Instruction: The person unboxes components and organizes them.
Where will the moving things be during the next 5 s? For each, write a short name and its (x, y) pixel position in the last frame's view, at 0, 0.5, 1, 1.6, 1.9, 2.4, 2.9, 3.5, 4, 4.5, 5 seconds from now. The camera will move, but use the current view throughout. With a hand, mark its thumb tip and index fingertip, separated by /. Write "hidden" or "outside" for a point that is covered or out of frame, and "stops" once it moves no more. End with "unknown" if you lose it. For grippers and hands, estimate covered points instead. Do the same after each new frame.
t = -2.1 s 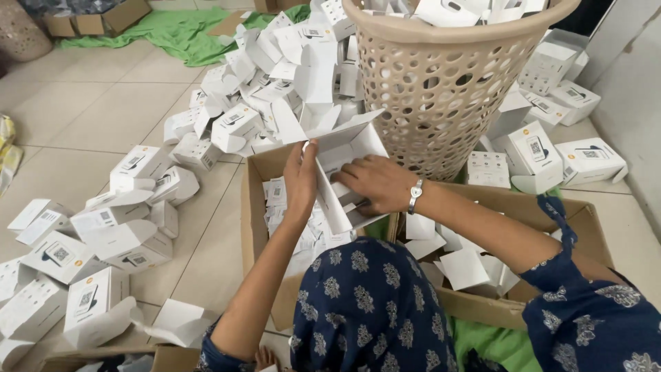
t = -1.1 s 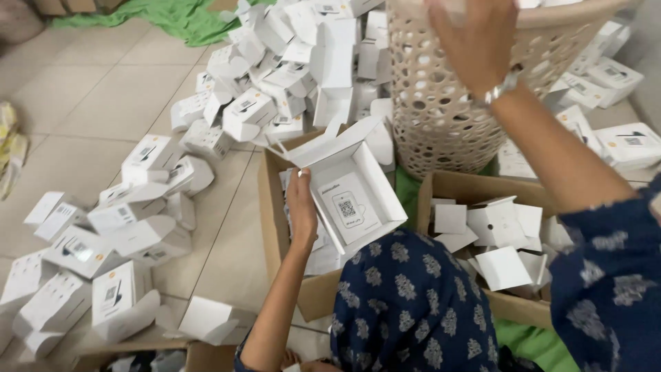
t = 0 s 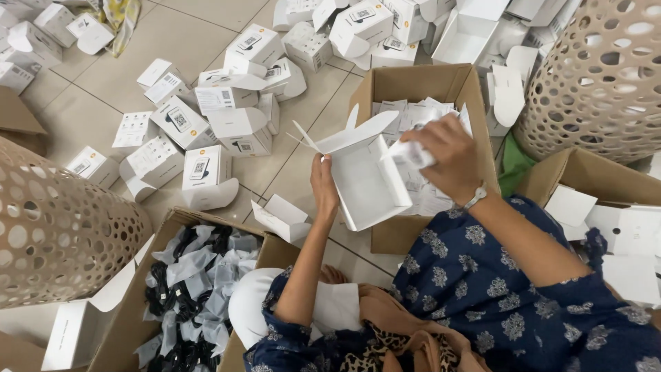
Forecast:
white product box: (367, 184) (373, 194) (373, 196) (379, 202) (373, 200) outside hidden hidden hidden hidden hidden
white leaflet with QR code: (411, 154) (428, 123) (428, 123) (428, 123) (428, 123) hidden hidden hidden hidden hidden hidden
white product box: (282, 219) (282, 219) (282, 219) (282, 219) (282, 219) (282, 219) (282, 219) (291, 207) (320, 185) (304, 194) (305, 200)
left hand: (326, 155)/(331, 158) (338, 173)/(335, 154) (320, 162)/(338, 140) (350, 166)/(346, 164) (356, 178)/(337, 160) (328, 143)/(317, 127) (276, 161)/(257, 154) (290, 171)/(268, 165) (300, 186)/(283, 174) (282, 175)/(279, 155) (256, 164)/(248, 136)
right hand: (413, 151)/(405, 140) (420, 134)/(394, 138) (400, 155)/(387, 132) (397, 173)/(385, 166) (392, 185)/(383, 187) outside (333, 160)/(327, 148) (292, 221)/(311, 176) (323, 186)/(347, 159) (330, 214)/(331, 203) (340, 212)/(338, 191)

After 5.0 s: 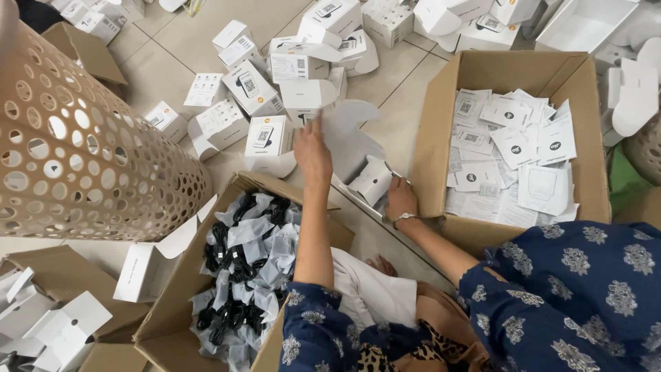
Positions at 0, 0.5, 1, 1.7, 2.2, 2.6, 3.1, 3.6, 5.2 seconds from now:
white product box: (368, 184) (365, 187) (379, 183) (393, 143) outside outside outside (615, 222) hidden
folded white cardboard insert: (370, 179) (365, 178) (380, 160) (521, 141) outside outside outside outside hidden
white cardboard insert with cutout: hidden hidden hidden (368, 138) (544, 169) (576, 203) (519, 180) (523, 185) outside
coiled black cable: hidden hidden hidden hidden hidden (622, 188) (528, 182) (539, 203) (462, 222)
left hand: (319, 138)/(317, 107) (350, 174)/(347, 175) (363, 174)/(348, 186) (341, 145)/(325, 150) (518, 150)/(477, 138) (551, 163)/(522, 147) (463, 151)/(453, 144) (470, 164)/(447, 151) (474, 118)/(453, 102)
right hand: (393, 200)/(395, 178) (381, 189)/(358, 182) (387, 180)/(390, 150) (507, 173)/(516, 157) outside outside (534, 206)/(533, 190) (542, 207)/(535, 182) outside

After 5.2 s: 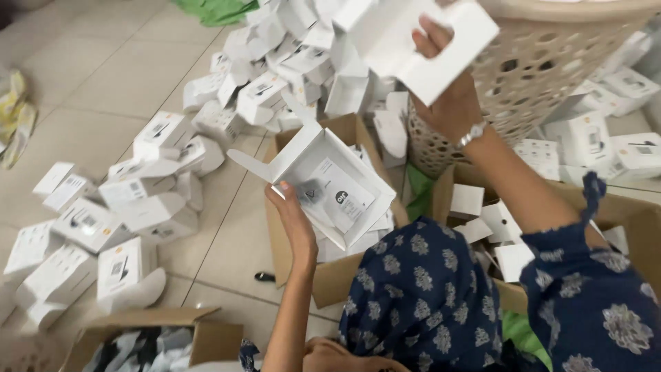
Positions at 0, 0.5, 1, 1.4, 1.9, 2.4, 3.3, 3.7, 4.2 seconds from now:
white product box: (333, 191) (399, 185) (377, 189) (289, 220) (123, 276) (89, 338) (236, 257) (295, 240) (310, 244)
coiled black cable: (265, 277) (265, 277) (265, 277) (260, 281) (257, 283) (255, 285) hidden hidden hidden
small translucent plastic sleeve: (310, 193) (388, 208) (365, 211) (286, 250) (215, 231) hidden hidden hidden hidden
white Jio leaflet: (339, 196) (397, 192) (374, 195) (289, 214) (144, 278) (110, 337) (256, 264) (304, 258) (338, 179)
left hand: (281, 185)/(272, 175) (356, 159)/(343, 150) (335, 166)/(325, 160) (247, 215)/(242, 209) (69, 292)/(51, 293) outside (192, 246)/(186, 241) (258, 226)/(255, 225) (266, 233)/(268, 232)

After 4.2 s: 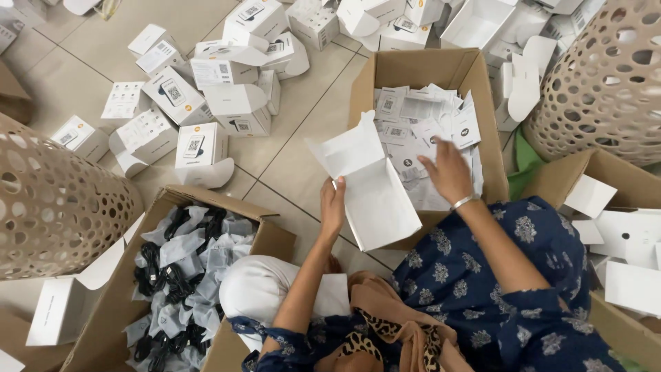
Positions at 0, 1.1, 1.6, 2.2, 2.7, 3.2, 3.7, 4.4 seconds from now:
white product box: (378, 202) (382, 194) (394, 204) (401, 239) hidden hidden hidden hidden
white Jio leaflet: (426, 139) hidden (430, 94) stops
white product box: (240, 110) (240, 110) (240, 110) (240, 110) (240, 110) (240, 110) (257, 110) (322, 192)
left hand: (338, 177)/(336, 175) (336, 146)/(357, 140) (357, 183)/(355, 190) (346, 144)/(320, 125) (346, 124)/(328, 108) (306, 110)/(283, 92) (264, 129)/(262, 97) (324, 149)/(330, 141)
right hand: (419, 157)/(437, 141) (419, 192)/(408, 171) (419, 172)/(406, 162) (407, 195)/(394, 186) outside (376, 121)/(389, 102) (378, 121)/(389, 107) (333, 194)/(347, 164)

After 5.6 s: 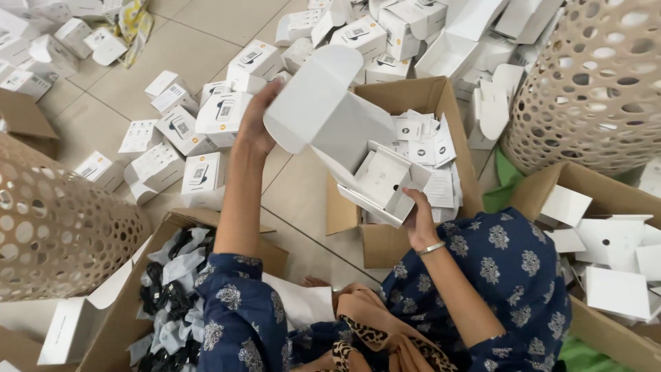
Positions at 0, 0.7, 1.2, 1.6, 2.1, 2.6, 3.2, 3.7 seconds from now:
white product box: (382, 183) (361, 197) (347, 224) (346, 220) (395, 221) (491, 235) (494, 227) (436, 216)
folded white cardboard insert: (381, 178) (362, 197) (349, 225) (352, 216) (421, 189) (545, 206) (627, 225) (627, 225)
black cable in plastic sleeve: hidden hidden hidden hidden (386, 222) (469, 232) (473, 223) (412, 216)
white cardboard insert with cutout: hidden hidden hidden hidden (399, 243) (473, 256) (481, 250) (423, 233)
left hand: (274, 89)/(292, 91) (317, 164)/(317, 167) (311, 177)/(310, 180) (304, 179)/(307, 183) (349, 172)/(357, 177) (441, 167)/(434, 179) (441, 164)/(429, 177) (373, 169)/(366, 168)
right hand: (406, 190)/(404, 186) (373, 219)/(399, 196) (366, 239)/(335, 197) (366, 231)/(343, 185) (415, 219)/(452, 157) (545, 233)/(621, 204) (530, 222)/(552, 204) (406, 229)/(419, 202)

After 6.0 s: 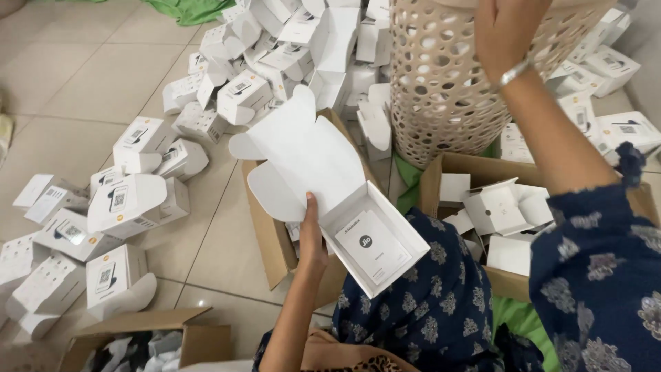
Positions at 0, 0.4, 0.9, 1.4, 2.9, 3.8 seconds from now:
white product box: (372, 240) (336, 249) (324, 264) (287, 257) (269, 267) hidden
white Jio leaflet: (371, 246) (333, 263) (321, 278) (319, 192) hidden hidden
left hand: (310, 194)/(313, 201) (276, 213)/(279, 212) (261, 228)/(263, 226) (223, 232)/(221, 229) (240, 246)/(212, 235) (238, 238)/(225, 229)
right hand: (476, 11)/(474, 16) (342, 272)/(296, 234) (313, 275)/(302, 269) (312, 196)/(315, 178) (271, 252)/(274, 232) (248, 205)/(249, 189)

